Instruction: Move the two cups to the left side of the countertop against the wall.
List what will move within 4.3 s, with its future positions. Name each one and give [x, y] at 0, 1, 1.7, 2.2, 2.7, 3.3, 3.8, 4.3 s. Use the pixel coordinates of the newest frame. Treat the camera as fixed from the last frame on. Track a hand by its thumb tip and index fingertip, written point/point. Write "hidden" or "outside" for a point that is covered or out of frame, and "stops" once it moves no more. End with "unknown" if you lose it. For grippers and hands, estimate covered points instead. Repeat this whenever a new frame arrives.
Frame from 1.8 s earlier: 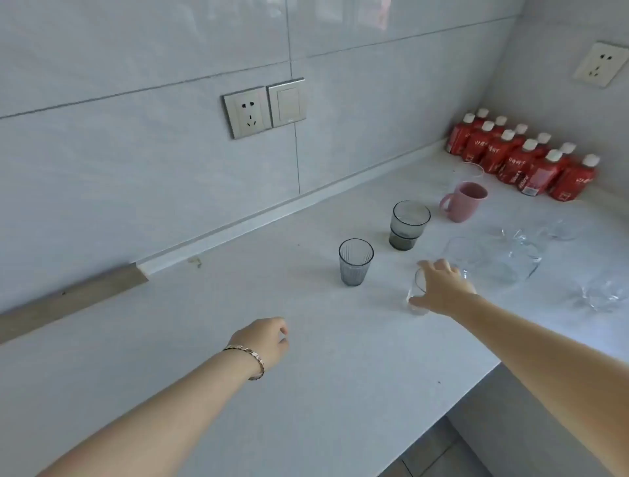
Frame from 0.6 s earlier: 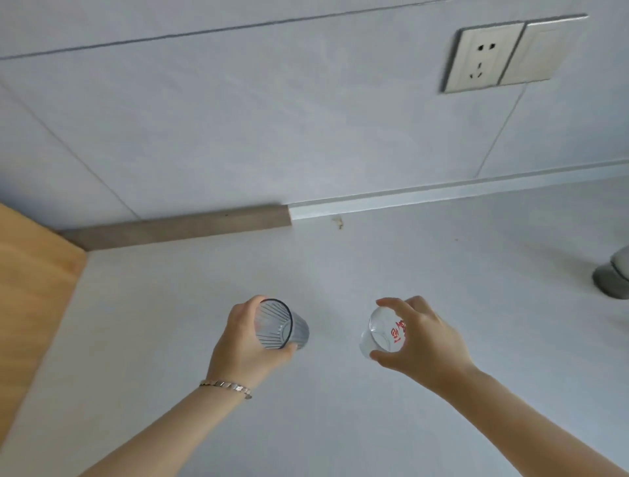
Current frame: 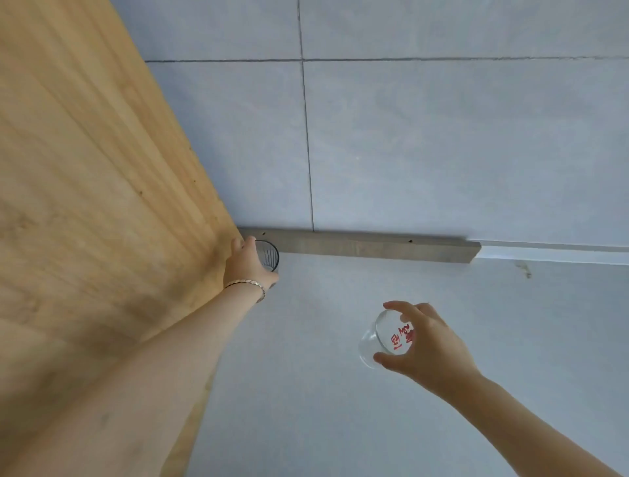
clear glass with red print: [387, 338] [294, 249] stops
smoky glass tumbler: outside outside outside outside outside outside [491, 366] [337, 295]
clear glass mug: outside outside outside outside outside outside outside [460, 348]
left hand: [274, 276]/[255, 243] [276, 256]/[259, 223] [533, 376]/[546, 385] outside outside outside [543, 400]/[489, 321] [351, 322]/[325, 269]
right hand: [371, 356]/[379, 301] [309, 282]/[318, 257] outside/[618, 395] outside outside outside outside [448, 376]/[445, 305]

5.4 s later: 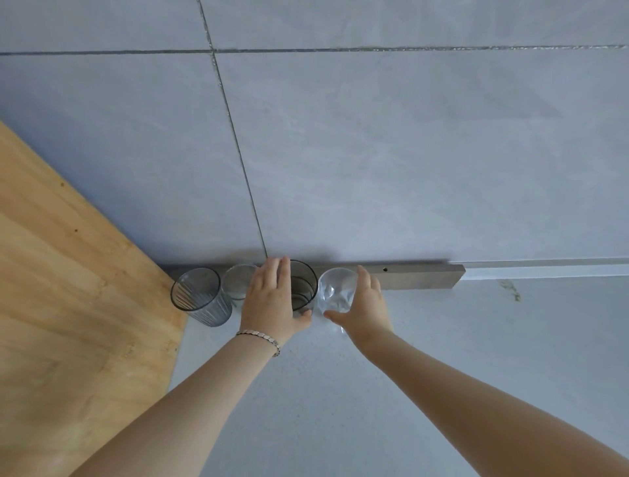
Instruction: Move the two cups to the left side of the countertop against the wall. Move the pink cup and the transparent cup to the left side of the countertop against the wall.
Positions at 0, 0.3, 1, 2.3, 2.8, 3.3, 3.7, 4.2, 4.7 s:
smoky glass tumbler: [301, 286] [301, 290] hidden hidden hidden hidden hidden [291, 295] [291, 295]
pink mug: outside outside outside outside outside outside outside outside [354, 476]
glass jar mug with black logo: outside outside outside outside outside outside outside outside [401, 321]
left hand: [310, 306]/[284, 254] [314, 305]/[285, 252] outside outside outside outside outside outside outside
right hand: [326, 312]/[357, 264] [363, 347]/[367, 320] outside outside outside outside outside outside [393, 343]/[397, 294]

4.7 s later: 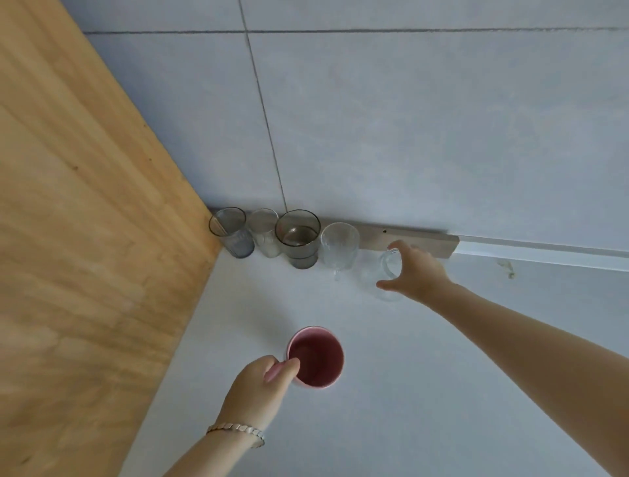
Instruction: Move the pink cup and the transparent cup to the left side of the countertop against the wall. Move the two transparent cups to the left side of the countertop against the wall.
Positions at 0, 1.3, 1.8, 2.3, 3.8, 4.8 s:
pink mug: [316, 357] [290, 332] [248, 292] [215, 261] stops
glass jar mug with black logo: [387, 271] [379, 252] stops
left hand: [291, 365]/[280, 379] [272, 334]/[271, 359] unknown
right hand: [375, 285]/[388, 249] [372, 270]/[396, 234] [357, 296]/[355, 280] [381, 334]/[378, 322] unknown

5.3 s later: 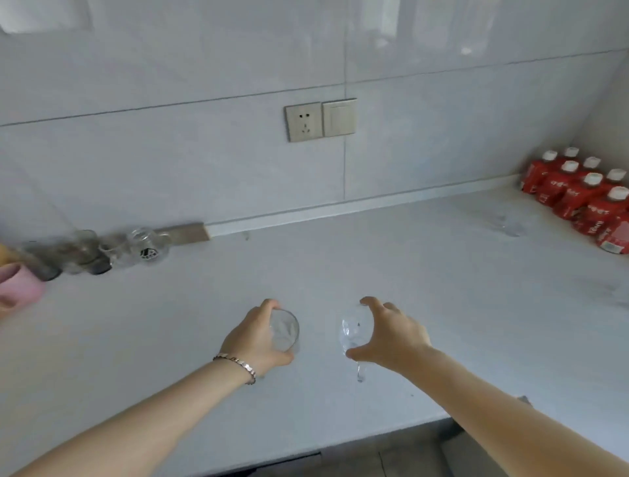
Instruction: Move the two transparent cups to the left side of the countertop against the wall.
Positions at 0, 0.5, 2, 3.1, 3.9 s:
clear glass mug: [282, 331] [28, 346] [40, 272] hidden hidden
clear glass mug: [358, 332] [130, 318] [75, 275] hidden hidden
left hand: [294, 354]/[282, 308] [44, 362]/[38, 330] [57, 278]/[45, 258] [261, 309]/[257, 312] [512, 287]/[514, 289]
right hand: [346, 350]/[357, 297] [111, 339]/[131, 293] [56, 287]/[93, 266] [313, 326]/[318, 325] outside

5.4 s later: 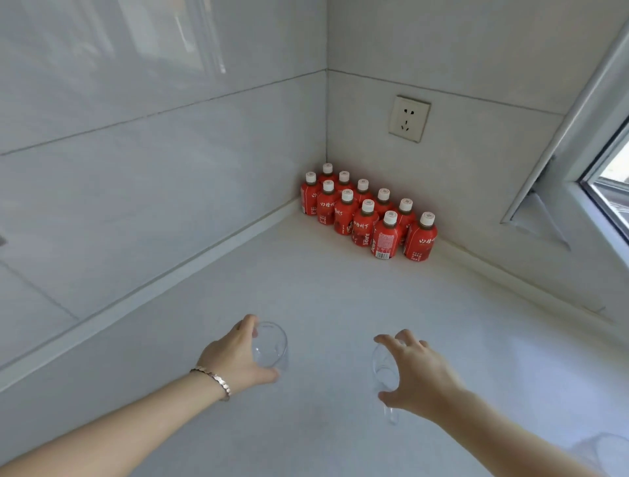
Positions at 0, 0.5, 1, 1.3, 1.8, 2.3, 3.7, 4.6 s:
clear glass mug: [268, 347] outside hidden hidden outside outside hidden hidden
clear glass mug: [388, 369] outside hidden hidden outside outside outside outside
clear glass mug: [602, 457] [602, 457] [602, 457] [602, 457] [602, 457] [602, 457] [602, 457] [585, 456]
left hand: [279, 371]/[257, 330] outside unknown
right hand: [375, 389]/[369, 331] outside unknown

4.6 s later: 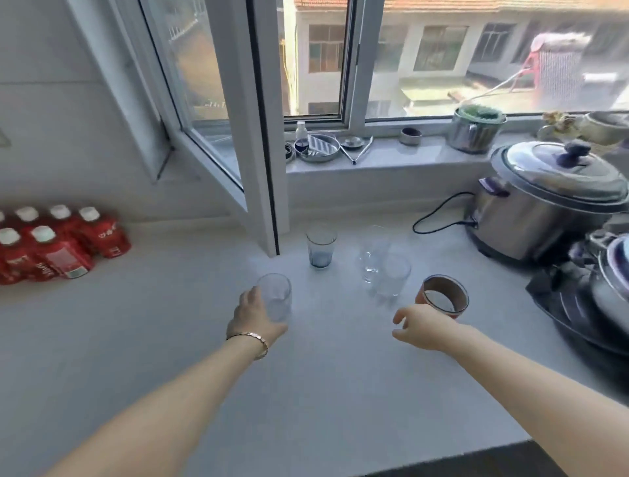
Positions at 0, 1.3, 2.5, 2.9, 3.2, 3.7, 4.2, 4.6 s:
clear glass mug: [274, 297] outside hidden hidden hidden hidden hidden hidden
clear glass mug: [391, 276] [295, 407] hidden hidden hidden hidden hidden hidden
left hand: [284, 319]/[259, 291] outside unknown
right hand: [393, 327]/[393, 318] [308, 431]/[257, 391] unknown

